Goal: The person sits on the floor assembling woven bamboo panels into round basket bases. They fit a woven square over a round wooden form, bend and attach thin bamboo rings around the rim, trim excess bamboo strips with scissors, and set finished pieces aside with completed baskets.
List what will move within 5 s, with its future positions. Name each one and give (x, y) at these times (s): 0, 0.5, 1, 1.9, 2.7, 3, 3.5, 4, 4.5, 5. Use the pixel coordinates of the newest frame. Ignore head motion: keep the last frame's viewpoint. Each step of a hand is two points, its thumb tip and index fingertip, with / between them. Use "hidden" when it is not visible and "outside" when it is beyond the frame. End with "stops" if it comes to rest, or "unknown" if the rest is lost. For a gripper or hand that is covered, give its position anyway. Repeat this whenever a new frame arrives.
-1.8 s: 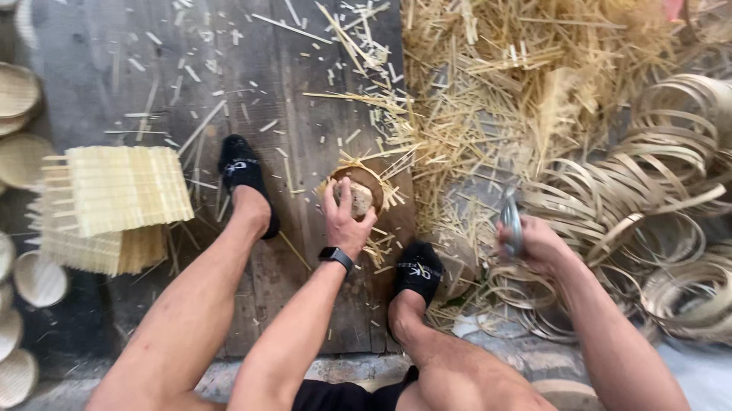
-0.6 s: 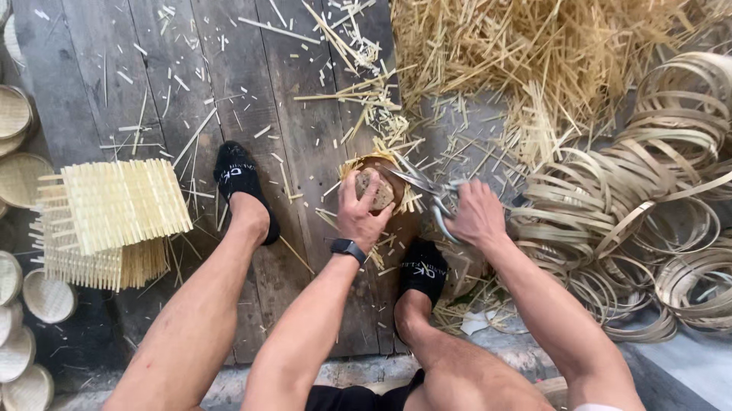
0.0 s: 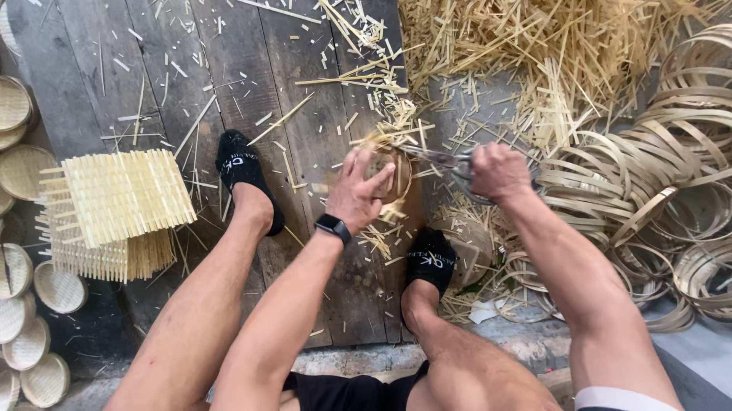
large metal scissors: (446, 161) (450, 160) (458, 160) (451, 155) (442, 152) (454, 151) (456, 146) (516, 114) (525, 119) (525, 119)
round wooden form: (383, 174) (387, 174) (398, 175) (392, 165) (395, 172) (397, 166) (399, 163) (403, 153) (415, 180) (405, 168)
round woven basket base with rim: (383, 170) (386, 170) (398, 168) (392, 160) (396, 167) (397, 164) (400, 159) (403, 149) (416, 178) (406, 168)
left hand: (374, 200)/(393, 167) (381, 192)/(375, 155) (380, 194)/(398, 162) (399, 193)/(411, 171) (383, 199)/(411, 162) (409, 196)/(418, 169) (404, 199)/(418, 181) (383, 122)/(371, 124) (397, 141)/(396, 139) (380, 177)/(391, 177)
right hand: (472, 156)/(483, 163) (467, 164)/(483, 159) (469, 170)/(493, 158) (480, 161)/(489, 154) (474, 165)/(493, 157) (479, 165)/(506, 146) (486, 157)/(511, 144) (513, 146)/(540, 123) (448, 148)/(449, 150) (436, 171)/(442, 175)

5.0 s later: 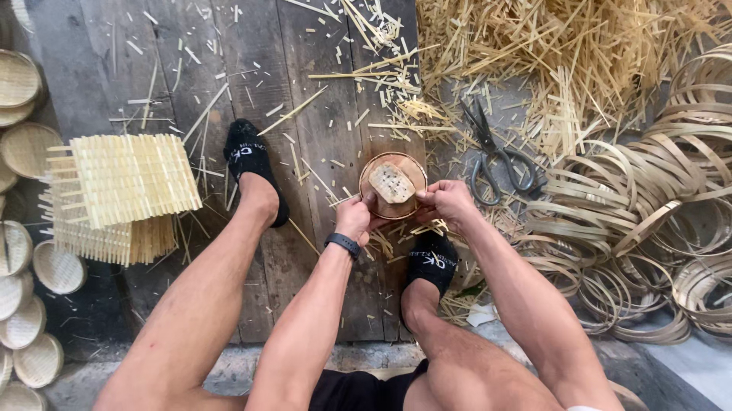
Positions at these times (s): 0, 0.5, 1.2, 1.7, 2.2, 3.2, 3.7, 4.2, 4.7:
round wooden form: (393, 185) (401, 187) (409, 182) (367, 184) (368, 184) hidden hidden hidden hidden
round woven basket base with rim: (393, 186) (384, 172) hidden hidden hidden hidden hidden hidden hidden
woven bamboo square: (135, 179) (135, 179) (135, 179) (135, 179) (152, 88) (371, 184) (373, 195) stops
thin bamboo ring: hidden hidden hidden hidden hidden hidden (716, 219) (496, 237) (415, 295)
left hand: (372, 191)/(381, 191) (375, 170)/(378, 161) (358, 167)/(365, 168) (262, 146)/(268, 140) (120, 126)/(123, 115) (343, 190)/(340, 185) (309, 165)/(289, 152) (443, 198)/(454, 186) (359, 164)/(368, 234)
right hand: (418, 191)/(422, 194) (398, 196)/(407, 186) (419, 191)/(409, 185) (385, 189)/(385, 190) (401, 180)/(401, 177) (411, 197)/(421, 191) (661, 235)/(671, 244) (465, 264)/(489, 240) (386, 233)/(391, 223)

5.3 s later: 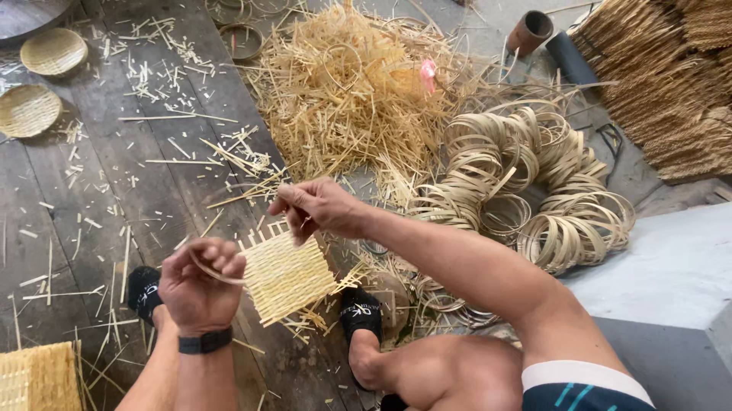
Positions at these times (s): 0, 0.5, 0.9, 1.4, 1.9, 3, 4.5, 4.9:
woven bamboo square: (286, 274) (286, 274) (286, 274) (285, 264) (282, 264) (287, 256) (281, 245) (280, 245)
thin bamboo ring: (226, 249) (256, 248) (276, 255) (287, 265) (285, 269) (288, 262) hidden (282, 250)
left hand: (182, 239)/(199, 246) (210, 220)/(206, 244) (240, 249)/(240, 250) (258, 272)/(255, 270) (257, 277)/(253, 275) (274, 248)/(270, 243) (277, 276)/(280, 269) (299, 254)/(266, 236)
right hand: (283, 183)/(274, 211) (259, 201)/(283, 222) (305, 232)/(307, 231) (313, 251)/(314, 246) (309, 252)/(311, 246) (303, 261)/(310, 266) (391, 201)/(393, 202) (370, 241)/(381, 223)

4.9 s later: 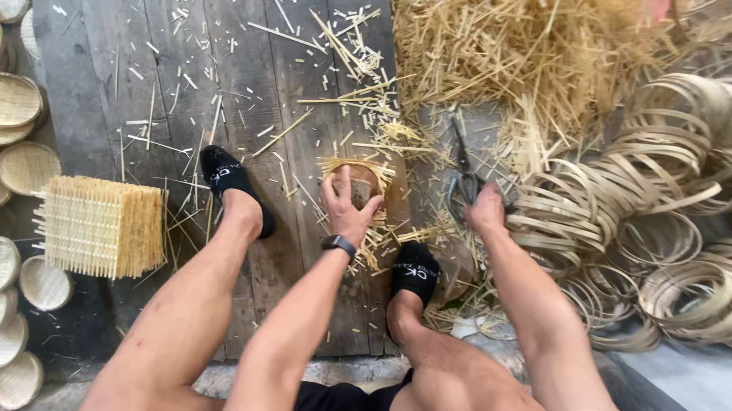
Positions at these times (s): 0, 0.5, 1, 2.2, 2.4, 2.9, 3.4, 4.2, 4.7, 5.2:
large metal scissors: (467, 177) (438, 196) (426, 187) (432, 185) (434, 189) (437, 184) (431, 190) (439, 189) (445, 189) (458, 176)
round wooden form: (358, 190) (368, 189) (368, 189) (374, 188) (372, 186) (376, 190) (382, 195) (377, 195) (378, 199) (380, 202)
woven bamboo square: (358, 184) (371, 182) (369, 184) (372, 180) (372, 179) (376, 184) (383, 190) (377, 193) (378, 198) (381, 200)
thin bamboo ring: (358, 188) (370, 187) (368, 188) (374, 187) (372, 185) (376, 187) (382, 194) (377, 194) (378, 198) (380, 201)
left hand: (376, 199)/(346, 167) (383, 209)/(370, 172) (386, 204)/(352, 174) (391, 205)/(386, 188) (381, 208)/(386, 195) (384, 205)/(365, 171) (380, 210)/(378, 175) (390, 217)/(397, 193) (381, 225)/(397, 206) (381, 230)/(392, 201)
right hand: (462, 206)/(485, 190) (436, 213)/(459, 199) (433, 201)/(456, 192) (438, 198)/(461, 187) (447, 189)/(462, 191) (449, 194)/(465, 186) (440, 201)/(462, 184) (451, 201)/(467, 193) (456, 191)/(471, 195) (466, 191)/(485, 189)

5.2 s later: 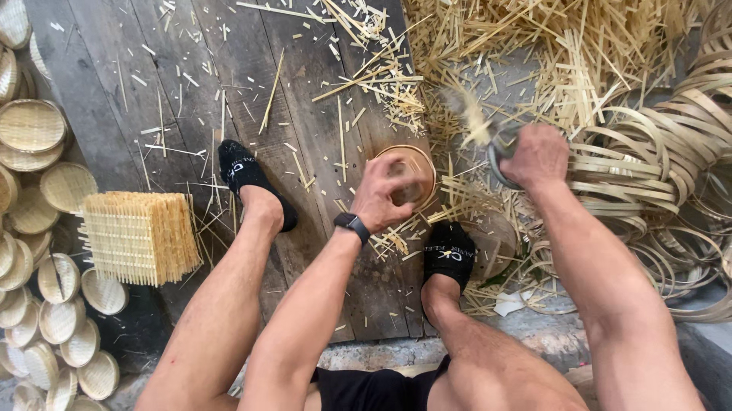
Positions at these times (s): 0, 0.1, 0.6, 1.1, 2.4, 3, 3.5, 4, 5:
large metal scissors: (492, 137) (508, 126) (511, 113) stops
round wooden form: (404, 179) (408, 178) (410, 189) (402, 180) (426, 168) (368, 173) (347, 174) stops
woven bamboo square: (404, 178) (409, 177) (410, 185) (402, 180) (311, 72) hidden hidden hidden hidden
thin bamboo ring: (404, 178) (409, 177) (410, 184) (402, 180) (311, 72) hidden hidden hidden hidden
woven bamboo square: hidden hidden hidden hidden hidden (111, 234) (104, 222) (133, 180) (152, 171)
woven bamboo square: hidden hidden hidden hidden hidden hidden hidden (144, 181) (170, 171)
left hand: (408, 210)/(417, 177) (415, 196)/(393, 151) (396, 162)/(395, 156) (378, 194)/(385, 192) (292, 120)/(288, 114) (325, 153)/(316, 138) (153, 225)/(141, 220) (178, 198)/(172, 189) (162, 202)/(157, 206)
right hand: (504, 153)/(527, 148) (512, 155)/(542, 129) (432, 171)/(436, 167) (428, 188)/(431, 192) (445, 160)/(450, 155) (407, 172)/(403, 163) (399, 178)/(392, 168) (409, 177)/(402, 172) (420, 177)/(413, 176)

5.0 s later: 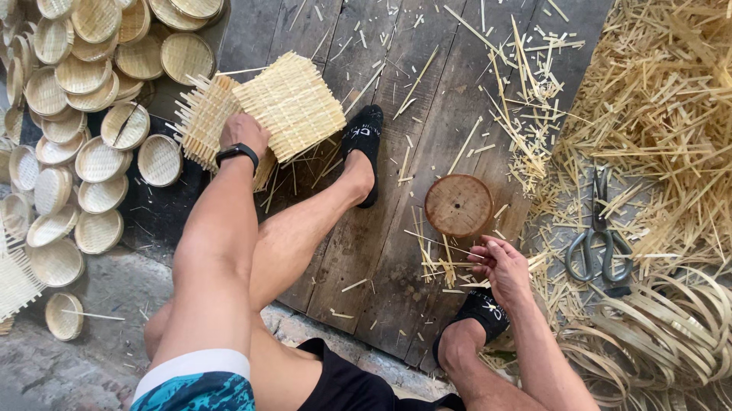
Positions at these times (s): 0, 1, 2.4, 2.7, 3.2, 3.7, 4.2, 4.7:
woven bamboo square: (288, 105) (461, 142) (461, 218) stops
thin bamboo ring: hidden hidden hidden outside (700, 316) (555, 290) (504, 305) (505, 264)
left hand: (268, 132)/(259, 133) (380, 106)/(387, 102) (380, 177)/(367, 162) (384, 173)/(371, 158) (531, 249)/(545, 246) (518, 240)/(531, 247) (499, 201)/(492, 256) (495, 207)/(483, 221)
right hand: (492, 243)/(483, 238) (568, 233)/(550, 224) outside outside (715, 373)/(710, 371) (576, 260)/(592, 248) (520, 266)/(514, 248) (574, 246)/(551, 266)

